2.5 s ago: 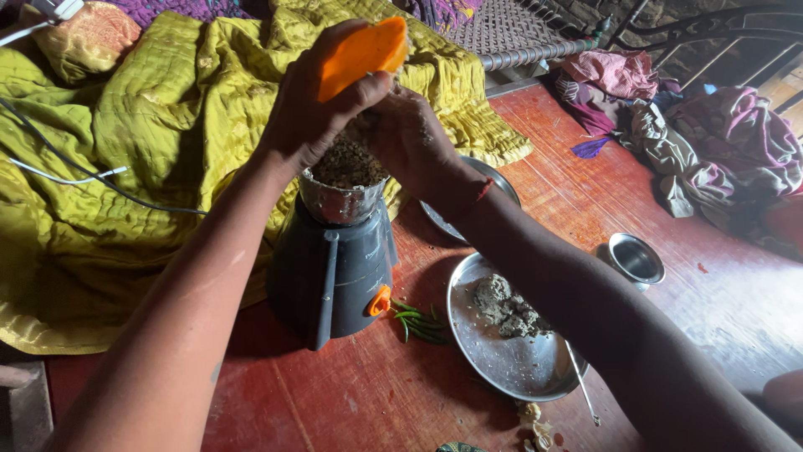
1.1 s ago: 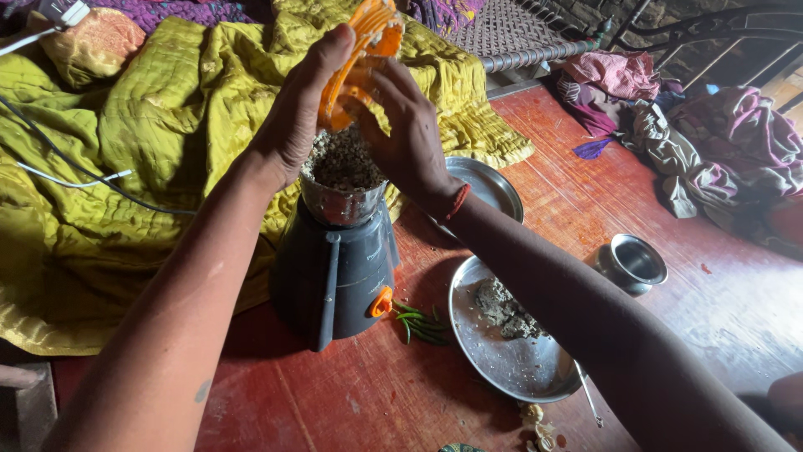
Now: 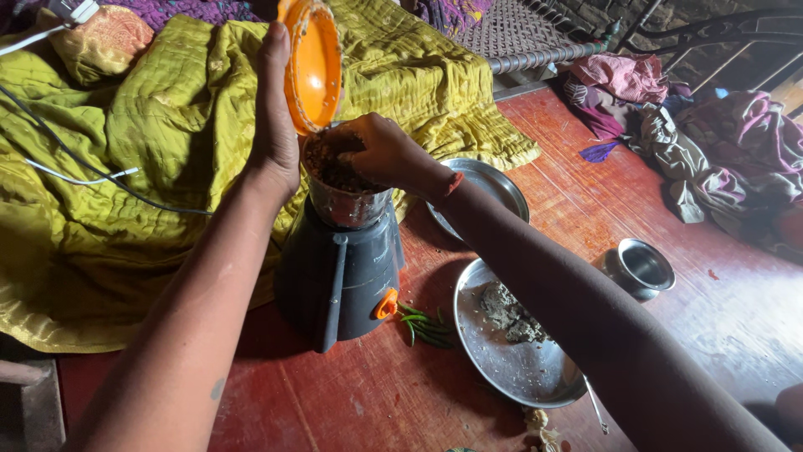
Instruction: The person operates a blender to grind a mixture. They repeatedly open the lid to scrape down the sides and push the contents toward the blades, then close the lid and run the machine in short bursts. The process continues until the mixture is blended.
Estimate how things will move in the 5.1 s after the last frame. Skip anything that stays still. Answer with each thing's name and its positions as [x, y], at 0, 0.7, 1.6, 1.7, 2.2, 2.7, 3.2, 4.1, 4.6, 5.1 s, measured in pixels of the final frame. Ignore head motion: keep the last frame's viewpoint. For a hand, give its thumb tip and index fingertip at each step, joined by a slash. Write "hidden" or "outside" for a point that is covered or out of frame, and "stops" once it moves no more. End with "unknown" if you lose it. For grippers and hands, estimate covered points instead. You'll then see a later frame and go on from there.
orange blender lid: [312, 65] [308, 68] [324, 71] stops
left hand: [270, 43]/[290, 23] [266, 45]/[281, 27] [302, 59]/[304, 39] [310, 62]/[313, 38] [315, 59]/[321, 37] [312, 55]/[321, 40] [301, 57]/[308, 34] [299, 55]/[305, 36] [298, 55]/[305, 37] [302, 57]/[312, 39]
right hand: [351, 159]/[322, 138] [331, 148]/[318, 141] [371, 146]/[354, 148] [370, 148]/[348, 144] [374, 170]/[356, 164] [352, 170]/[333, 164] [351, 157]/[346, 155] [369, 156]/[346, 150] [379, 153]/[374, 145] [404, 168]/[398, 158]

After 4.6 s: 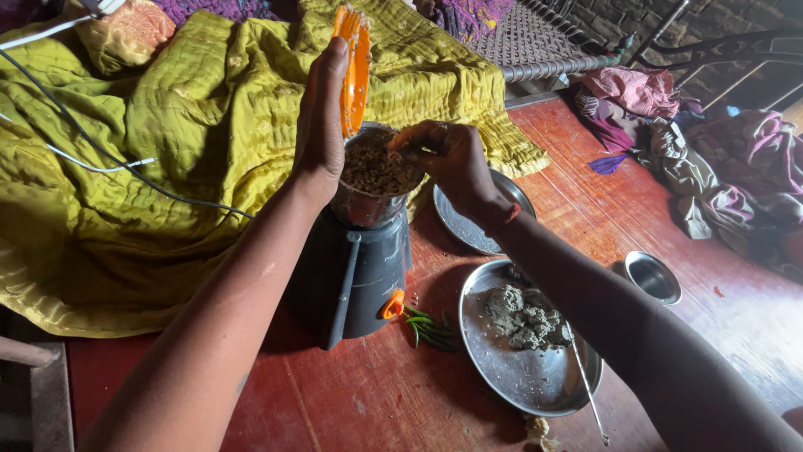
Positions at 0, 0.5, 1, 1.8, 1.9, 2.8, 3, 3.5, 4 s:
right hand: [400, 155]/[397, 147] [424, 171]/[419, 160] [416, 168]/[411, 165] [417, 164]/[401, 165] [408, 175]/[397, 171] [342, 165]/[336, 166] [337, 173]/[350, 187] [393, 159]/[382, 154] [374, 185]/[373, 178]

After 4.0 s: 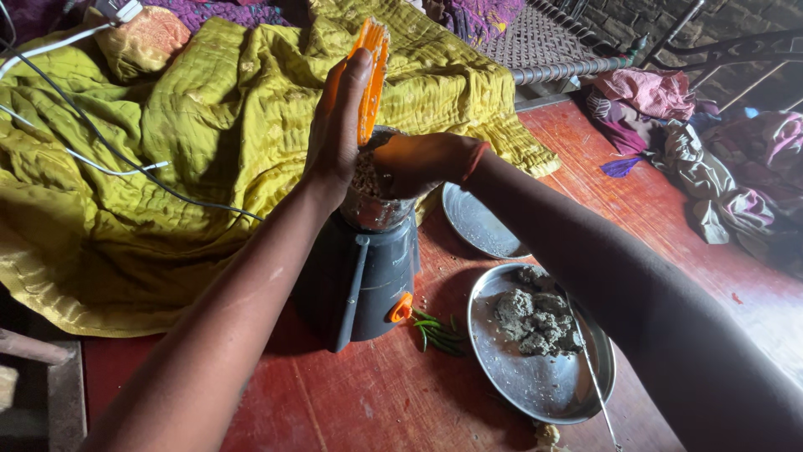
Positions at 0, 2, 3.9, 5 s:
orange blender lid: [370, 80] hidden hidden [373, 110]
right hand: [384, 189]/[384, 182] [391, 154]/[377, 129] [380, 135]/[387, 124] [373, 137]/[394, 138]

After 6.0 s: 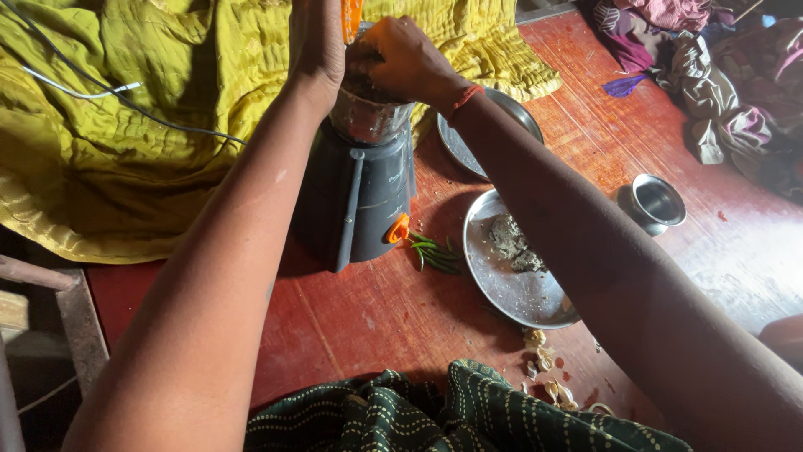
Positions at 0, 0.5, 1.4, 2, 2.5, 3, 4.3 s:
orange blender lid: [351, 18] [351, 14] [354, 6] stops
right hand: [355, 68]/[348, 56] [373, 99]/[372, 95] [388, 53]/[376, 43] [421, 8]/[411, 21] [413, 22]/[416, 28] [404, 6]/[404, 28] outside

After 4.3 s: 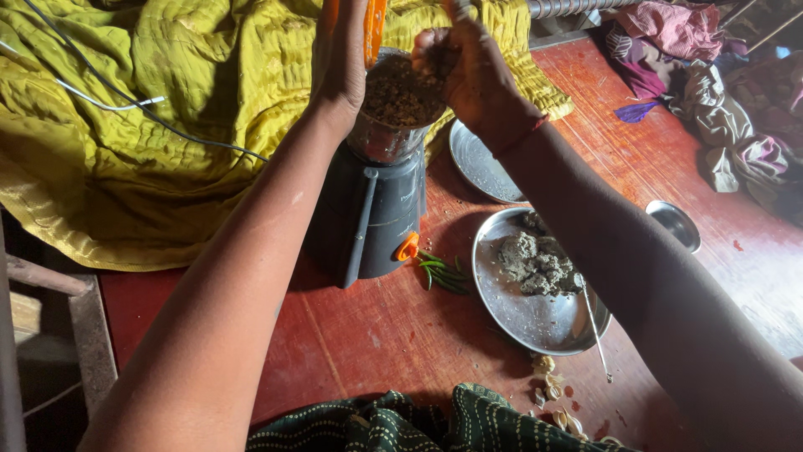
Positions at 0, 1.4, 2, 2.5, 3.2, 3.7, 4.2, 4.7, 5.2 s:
right hand: [452, 13]/[432, 25] [407, 166]/[410, 98] [457, 146]/[439, 113] [453, 82]/[447, 71] [439, 95]/[435, 88] [465, 105]/[455, 97] [473, 57]/[444, 59] [486, 48]/[448, 71] [441, 76]/[428, 59]

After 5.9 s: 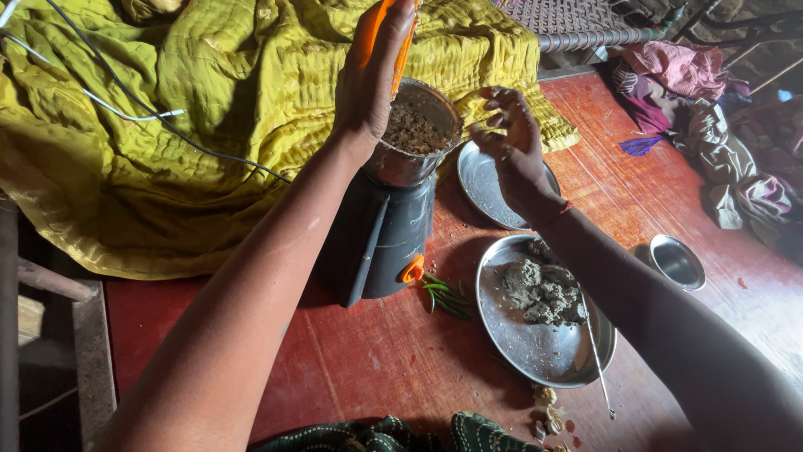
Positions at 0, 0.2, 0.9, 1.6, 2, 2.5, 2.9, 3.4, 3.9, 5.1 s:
orange blender lid: [394, 39] [393, 38] [394, 40] [392, 41] [390, 38] [442, 108] [432, 107] [425, 107] [425, 111] [428, 118]
left hand: [399, 18]/outside [400, 17]/outside [400, 19]/outside [398, 21]/outside [409, 15]/outside [464, 164]/[450, 77] [454, 163]/[442, 68] [441, 166]/[431, 69] [456, 160]/[436, 77] [460, 159]/[446, 85]
right hand: [476, 131]/[483, 97] [474, 96]/[481, 72] [476, 145]/[467, 104] [470, 167]/[466, 112] [493, 178]/[457, 151] [514, 189]/[485, 150] [513, 190]/[483, 150] [511, 203]/[482, 165] [485, 222]/[456, 186] [433, 284]/[430, 269]

